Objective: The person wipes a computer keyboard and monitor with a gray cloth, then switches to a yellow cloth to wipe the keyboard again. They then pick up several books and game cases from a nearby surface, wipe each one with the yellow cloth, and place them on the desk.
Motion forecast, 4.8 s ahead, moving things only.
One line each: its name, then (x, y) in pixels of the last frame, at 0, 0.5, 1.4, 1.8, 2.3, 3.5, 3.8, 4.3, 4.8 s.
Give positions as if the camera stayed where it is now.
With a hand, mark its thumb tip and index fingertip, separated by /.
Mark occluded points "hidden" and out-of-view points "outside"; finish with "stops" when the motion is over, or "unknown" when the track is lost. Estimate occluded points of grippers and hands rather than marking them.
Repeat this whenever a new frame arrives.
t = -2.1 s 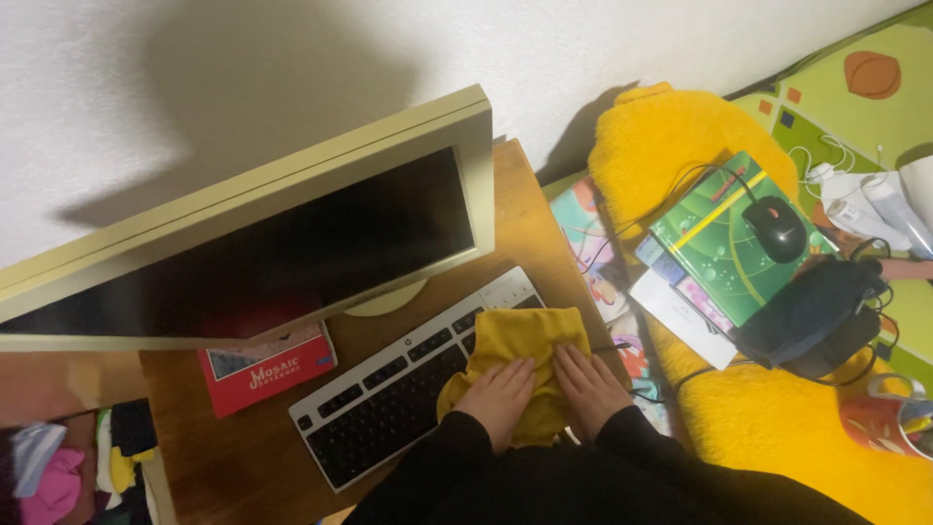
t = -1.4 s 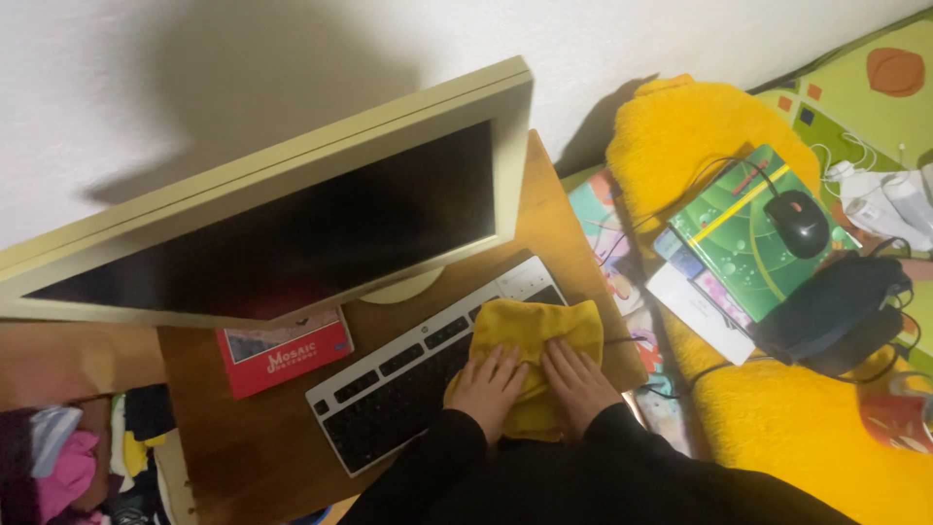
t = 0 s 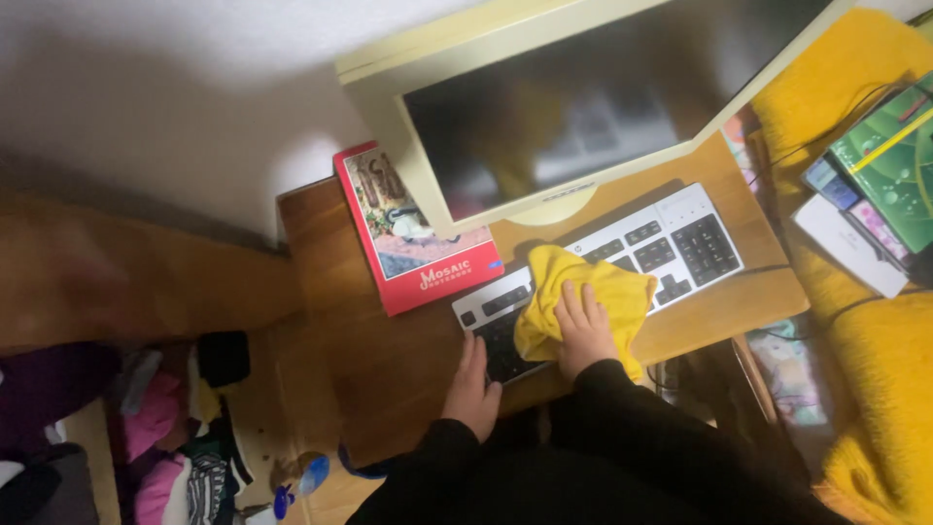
yellow cloth: (583, 303) (515, 340) (549, 369) (676, 365) (697, 331) (657, 393) (656, 393) (654, 387) (658, 349)
silver and black keyboard: (601, 280) (601, 280) (601, 280) (591, 287) (587, 289) (526, 335) (526, 330) (525, 323) (527, 319)
left hand: (495, 384)/(480, 339) (474, 389)/(454, 340) (471, 362)/(471, 360) (472, 362)/(475, 359) (466, 373)/(459, 349) (415, 396)/(393, 371) (421, 393)/(411, 365) (424, 388)/(395, 365) (423, 381)/(411, 367)
right hand: (563, 348)/(558, 299) (508, 399)/(484, 375) (538, 403)/(528, 392) (708, 343)/(715, 305) (716, 281)/(727, 241) (669, 354)/(674, 305) (662, 349)/(675, 298) (654, 344)/(677, 288) (668, 308)/(675, 275)

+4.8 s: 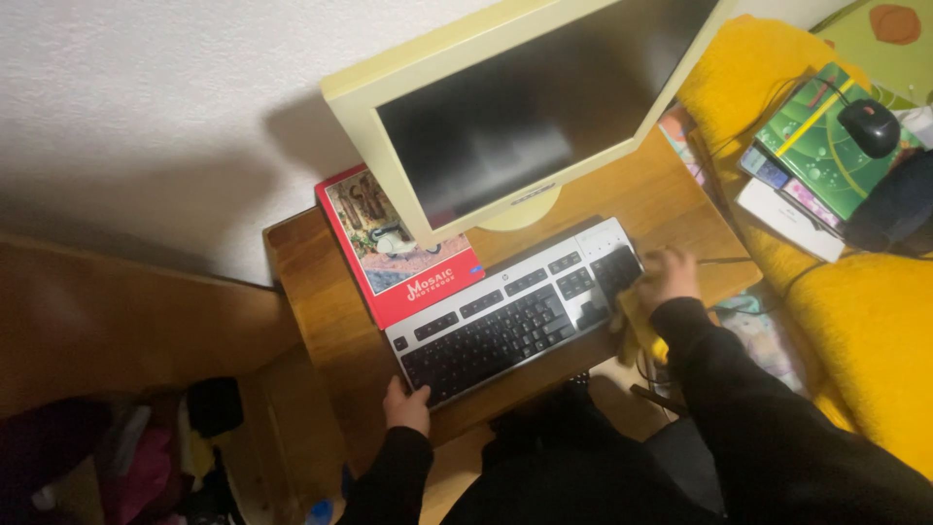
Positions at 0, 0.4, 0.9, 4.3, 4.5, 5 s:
yellow cloth: (639, 327) (616, 258) (524, 336) (707, 196) stops
silver and black keyboard: (516, 314) (513, 313) (519, 312) (392, 385) stops
black computer mouse: (869, 127) (869, 127) (869, 127) (733, 96) (756, 85) (747, 87)
green folder with yellow band: (828, 143) (828, 143) (828, 143) (828, 143) (828, 143) (813, 164)
left hand: (425, 387)/(413, 376) (427, 398)/(407, 387) (431, 395)/(426, 382) (643, 216)/(637, 227) (659, 202)/(651, 212) (672, 208)/(671, 216)
right hand: (641, 287)/(644, 258) (614, 290)/(593, 273) (544, 345)/(525, 340) (778, 68)/(763, 59) (783, 106)/(810, 46) (791, 184)/(803, 135)

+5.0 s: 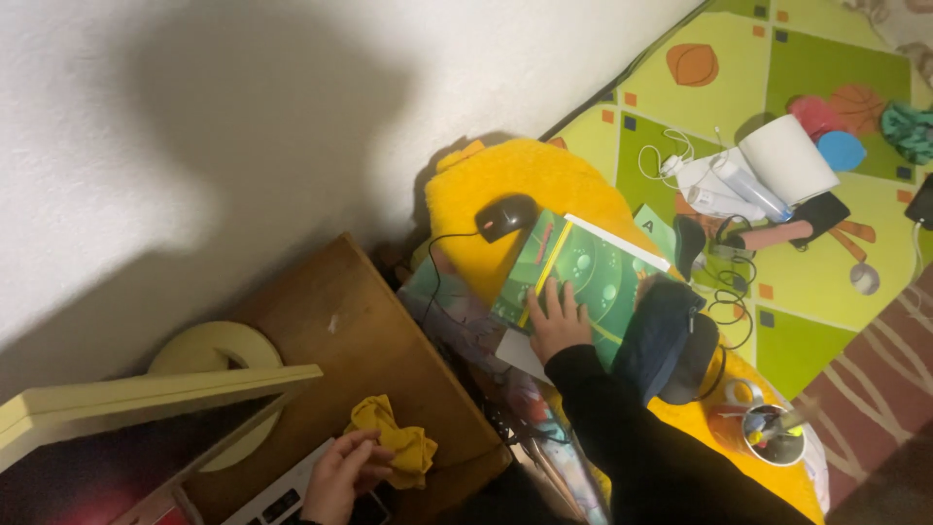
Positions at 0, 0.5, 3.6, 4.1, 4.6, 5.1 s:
yellow cloth: (394, 440) (394, 440) outside outside outside outside
green folder with yellow band: (580, 283) (571, 304) hidden outside outside outside
left hand: (368, 439)/(379, 436) (410, 428)/(422, 416) unknown
right hand: (535, 336)/(530, 291) (556, 349)/(520, 296) outside outside outside outside

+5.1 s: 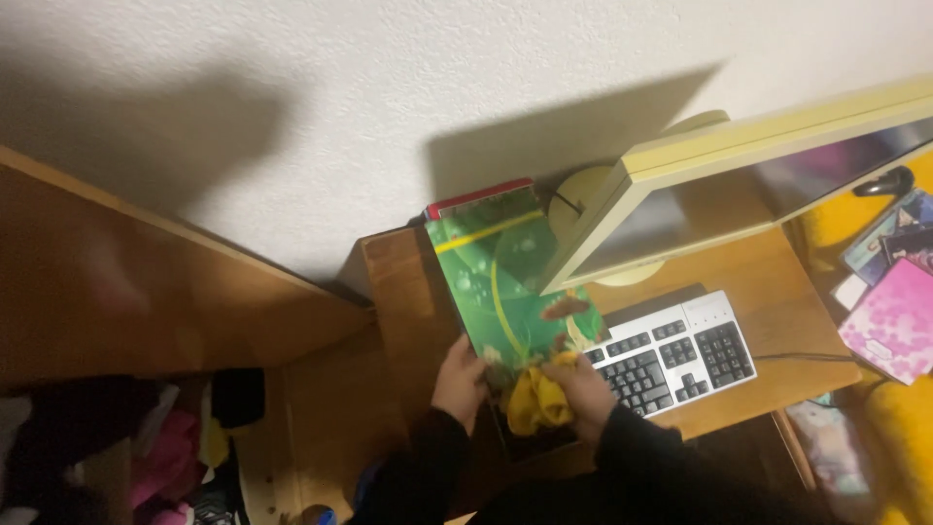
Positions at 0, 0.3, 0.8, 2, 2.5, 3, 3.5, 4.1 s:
yellow cloth: (538, 398) (533, 385) (541, 390) (644, 382) (736, 365) (770, 310) (770, 310) hidden
green folder with yellow band: (510, 284) (502, 271) (497, 273) (497, 314) stops
pink floral notebook: (892, 321) (892, 321) (892, 321) (892, 321) (892, 321) (892, 321) (894, 311) (918, 263)
left hand: (498, 349)/(487, 323) (474, 334)/(461, 306) (477, 347)/(449, 317) (491, 396)/(491, 369) (529, 379)/(482, 347) (811, 319)/(757, 294) (830, 318)/(779, 304) (905, 349)/(908, 284)
right hand: (537, 365)/(542, 358) (527, 352)/(526, 353) (547, 370)/(587, 320) (657, 383)/(653, 372) (757, 366)/(755, 350) (816, 320)/(820, 305) (892, 353)/(876, 351) outside/(928, 293)

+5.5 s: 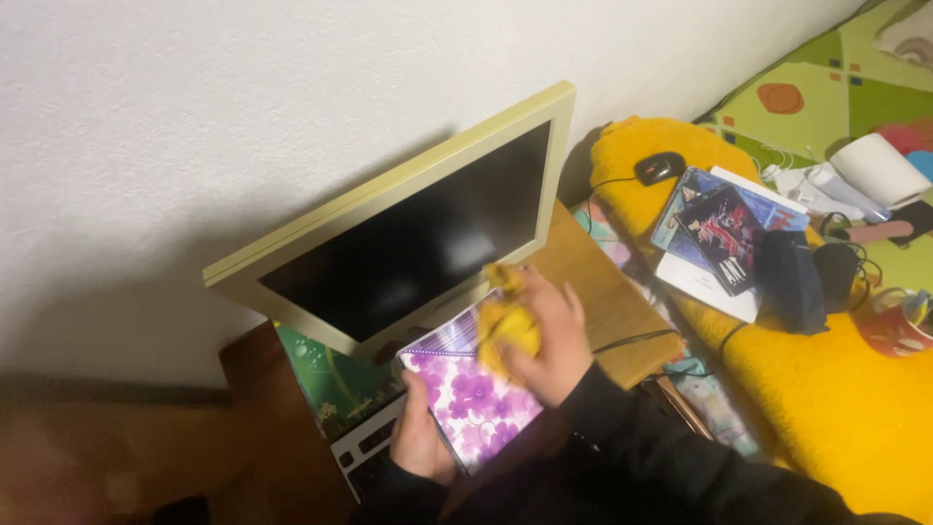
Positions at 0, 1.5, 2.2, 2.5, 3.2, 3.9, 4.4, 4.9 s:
yellow cloth: (507, 327) (668, 308) (532, 243) (530, 245) (564, 226) (598, 276) (692, 311) hidden
pink floral notebook: (469, 394) (599, 267) (482, 223) (485, 225) (495, 218) stops
dark Ant-Man notebook: (725, 238) (725, 238) (725, 238) (725, 238) (725, 238) (725, 238) (727, 219) (756, 175)
left hand: (402, 371)/(452, 373) (596, 245)/(556, 257) (561, 333)/(544, 336) (554, 341)/(539, 344) unknown
right hand: (495, 350)/(502, 319) (659, 268)/(659, 260) (534, 208)/(536, 211) (534, 212)/(538, 220) (544, 201)/(555, 212) (594, 240)/(595, 250) (699, 283)/(693, 294) (710, 265)/(730, 226)

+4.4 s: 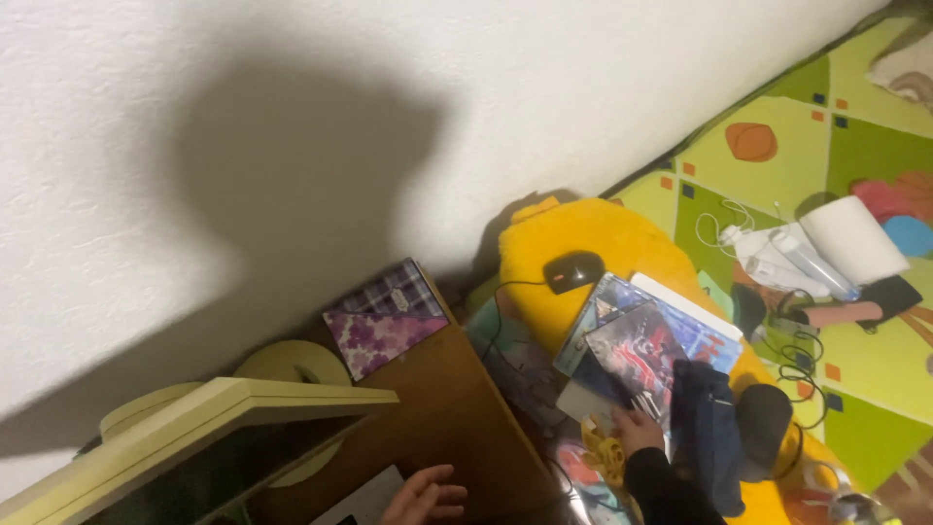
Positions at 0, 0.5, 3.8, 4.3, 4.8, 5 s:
yellow cloth: (602, 449) hidden outside outside outside outside
dark Ant-Man notebook: (641, 357) (662, 332) hidden hidden outside (487, 472)
right hand: (616, 410)/(611, 419) (619, 410)/(648, 359) outside outside outside (529, 505)/(530, 482)

